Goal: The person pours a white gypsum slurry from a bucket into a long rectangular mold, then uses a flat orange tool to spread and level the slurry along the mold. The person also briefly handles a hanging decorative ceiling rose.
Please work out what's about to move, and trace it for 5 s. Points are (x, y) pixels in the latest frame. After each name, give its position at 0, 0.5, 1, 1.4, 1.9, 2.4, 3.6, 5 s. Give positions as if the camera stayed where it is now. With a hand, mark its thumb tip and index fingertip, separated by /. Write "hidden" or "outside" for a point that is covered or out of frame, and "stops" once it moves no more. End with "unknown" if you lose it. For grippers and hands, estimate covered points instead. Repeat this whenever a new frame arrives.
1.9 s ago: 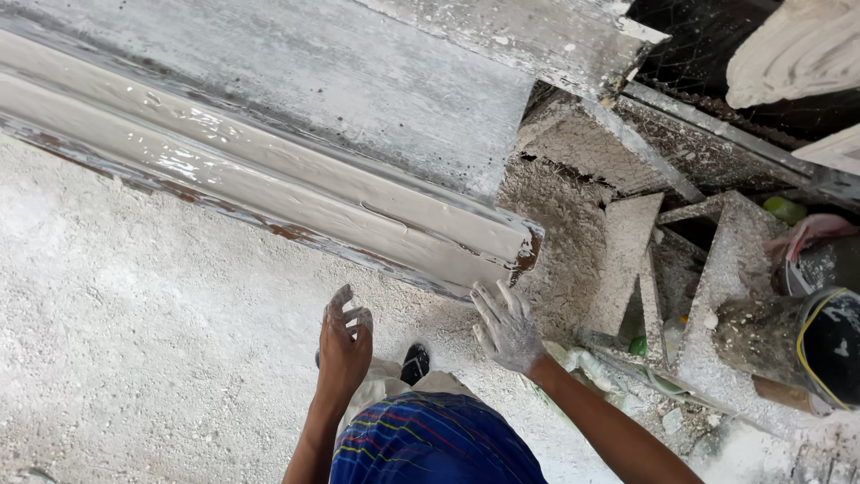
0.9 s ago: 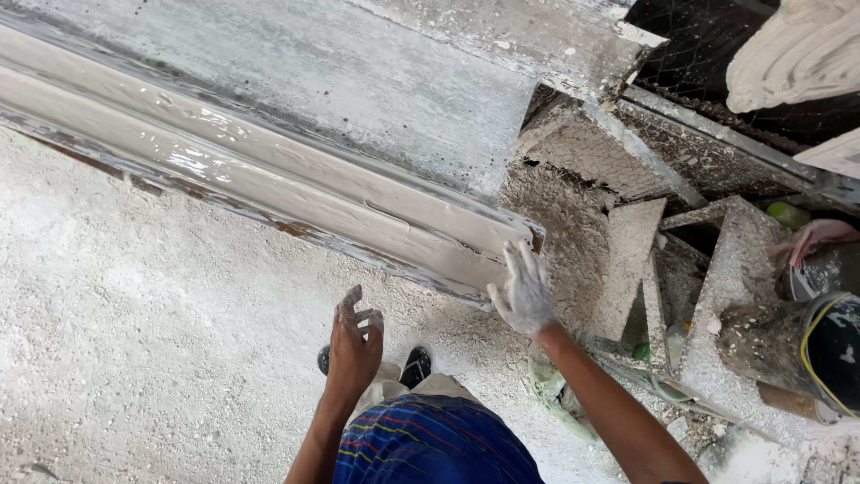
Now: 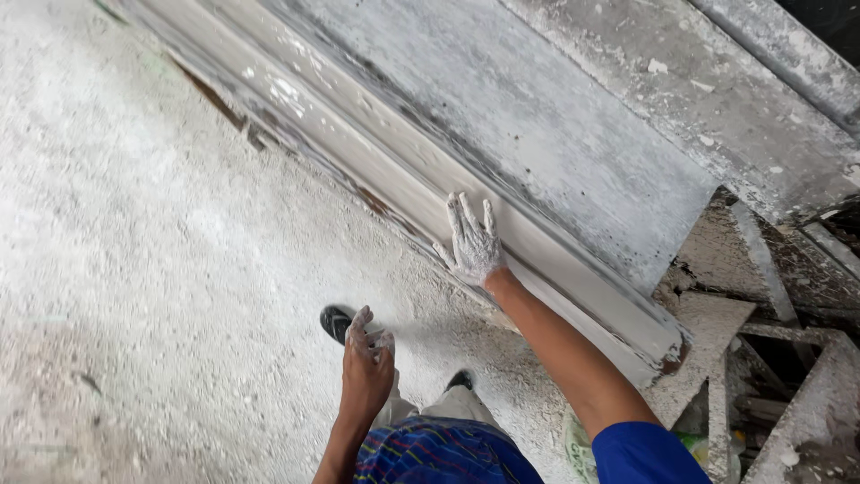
left hand: (387, 337)/(365, 310) (305, 233)/(288, 207) (323, 214)/(310, 188) (329, 206)/(314, 182) (366, 198)/(355, 172) (408, 198)/(400, 167) (469, 223)/(463, 191) (247, 209)/(226, 188)
right hand: (437, 244)/(453, 199) (470, 202)/(466, 188) (451, 193)/(458, 187) (512, 195)/(512, 183) (595, 274)/(597, 267) (630, 314)/(629, 305) (624, 369)/(627, 364) (347, 175)/(364, 128)

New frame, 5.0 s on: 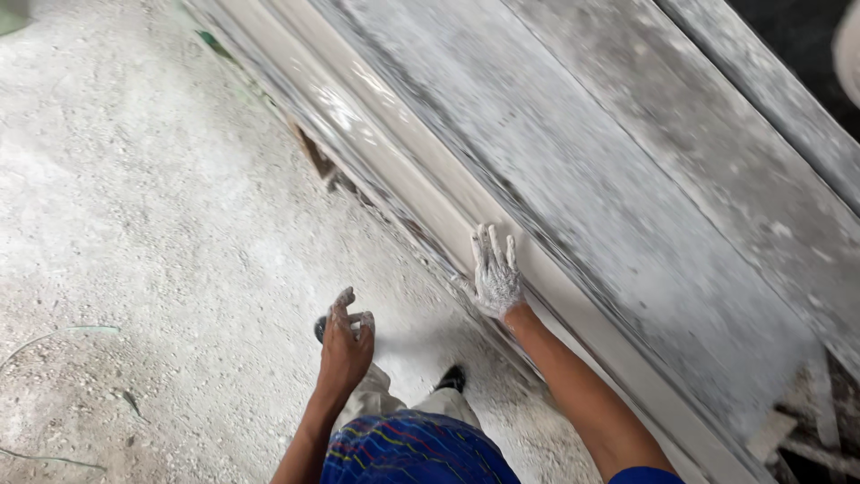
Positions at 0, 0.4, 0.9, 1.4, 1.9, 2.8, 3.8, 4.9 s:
long rectangular plaster mold: (410, 175) (410, 175) (410, 175) (410, 175) (410, 175) (410, 175) (410, 175) (371, 111)
left hand: (369, 318)/(349, 289) (254, 253)/(231, 232) (165, 138)/(143, 128) outside outside outside (232, 14)/(239, 37) (360, 12)/(365, 20)
right hand: (453, 276)/(477, 232) (383, 178)/(399, 138) (262, 49)/(288, 16) outside outside outside/(281, 3) (365, 143)/(353, 146) (360, 140)/(351, 148)

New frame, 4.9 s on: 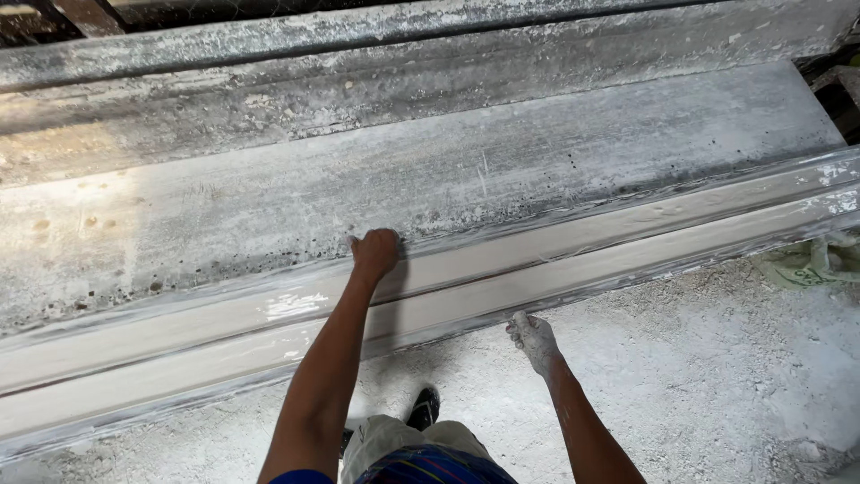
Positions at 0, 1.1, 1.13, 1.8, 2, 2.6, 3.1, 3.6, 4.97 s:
long rectangular plaster mold: (430, 289) (410, 296) (410, 296) (405, 289) (405, 288) (414, 290) (458, 281) (479, 284) (477, 308)
left hand: (390, 249)/(393, 249) (352, 335)/(354, 337) (355, 346)/(357, 347) (373, 356)/(387, 360) (374, 354)/(388, 359) (394, 362)/(405, 371) (422, 352)/(415, 346) (434, 346)/(418, 348) (449, 342)/(459, 349)
right hand: (517, 311)/(511, 322) (514, 271)/(516, 275) (507, 263)/(506, 262) (478, 226)/(480, 214) (476, 226)/(478, 221) (473, 224)/(484, 216) (493, 230)/(491, 227) (481, 230)/(480, 229) (493, 232)/(487, 231)

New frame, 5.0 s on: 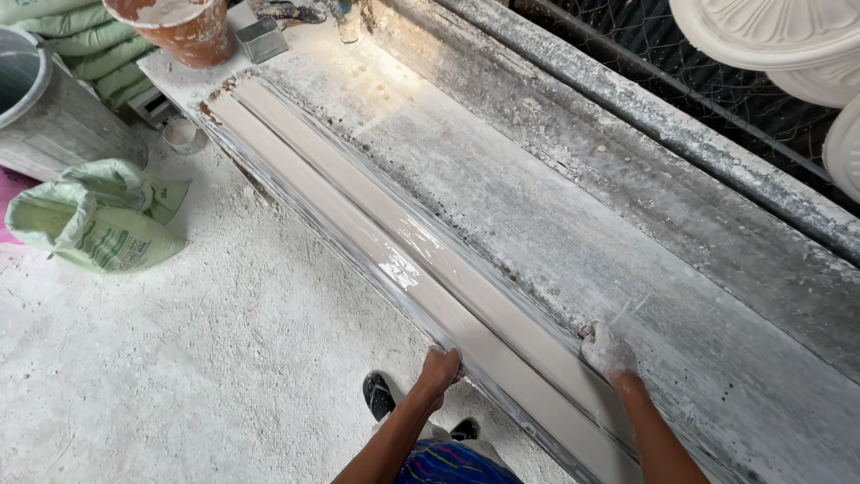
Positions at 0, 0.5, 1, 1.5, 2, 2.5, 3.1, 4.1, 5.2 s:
long rectangular plaster mold: (490, 336) (185, 18) stops
thin green wire loop: hidden hidden hidden hidden outside outside (564, 210) (350, 184) (260, 70)
thin green wire loop: hidden hidden hidden hidden outside outside (564, 210) (226, 248) (207, 103)
left hand: (458, 354)/(457, 366) (441, 299)/(437, 298) (510, 264)/(504, 243) (528, 244)/(527, 227) unknown
right hand: (588, 336)/(586, 331) (598, 300)/(604, 288) outside outside outside outside (584, 240)/(591, 233) (355, 199)/(363, 191) (264, 63)/(272, 59)

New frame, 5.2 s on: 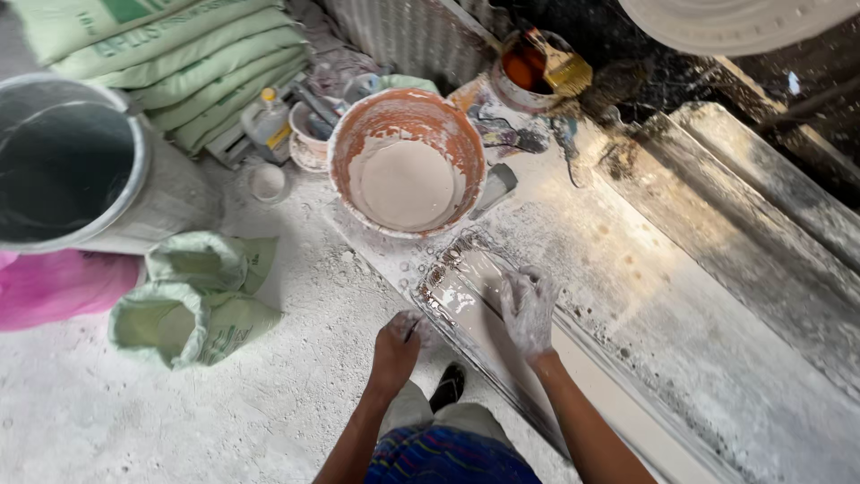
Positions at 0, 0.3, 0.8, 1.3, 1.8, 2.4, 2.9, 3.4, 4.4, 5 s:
thin green wire loop: (492, 290) (412, 287) (401, 273) (399, 273) (405, 278) (408, 282) (403, 280) (403, 282) (403, 280) hidden
thin green wire loop: (417, 327) (403, 281) (392, 264) (389, 267) hidden hidden hidden hidden hidden hidden
left hand: (418, 332)/(421, 321) (408, 289)/(407, 278) (396, 272)/(393, 264) (391, 273)/(388, 256) (394, 273)/(390, 250) (389, 274)/(389, 253) (395, 293)/(407, 291) (401, 293)/(394, 295) (399, 290)/(394, 290) (390, 283)/(401, 274)
right hand: (503, 288)/(507, 276) (424, 301)/(429, 293) (404, 281)/(420, 257) (402, 280)/(411, 266) (421, 282)/(426, 277) (426, 291)/(431, 288) (423, 291)/(425, 279) (417, 294)/(421, 290) (421, 302)/(420, 285) (456, 276)/(454, 265)

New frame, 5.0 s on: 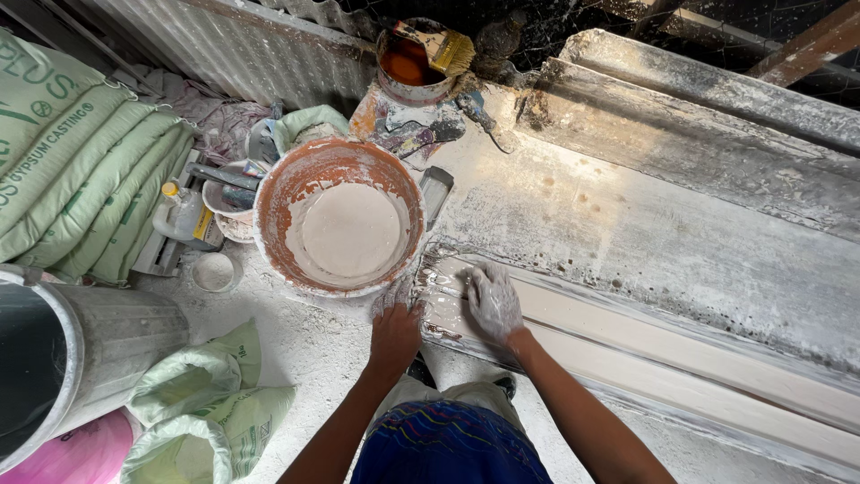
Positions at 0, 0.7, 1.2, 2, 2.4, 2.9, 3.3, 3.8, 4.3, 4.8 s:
left hand: (414, 322)/(419, 308) (426, 279)/(416, 261) (426, 276)/(416, 265) (411, 268)/(407, 262) (426, 262)/(414, 250) (434, 272)/(424, 267) (435, 267)/(425, 266) (434, 278)/(434, 275) (431, 285)/(431, 283) (439, 279)/(435, 277)
right hand: (470, 285)/(462, 276) (453, 269)/(454, 261) (434, 279)/(431, 250) (455, 273)/(459, 266) (456, 278)/(454, 271) (459, 285)/(453, 278) (460, 288)/(450, 274) (451, 278)/(459, 270) (451, 275)/(458, 267) (462, 284)/(459, 271)

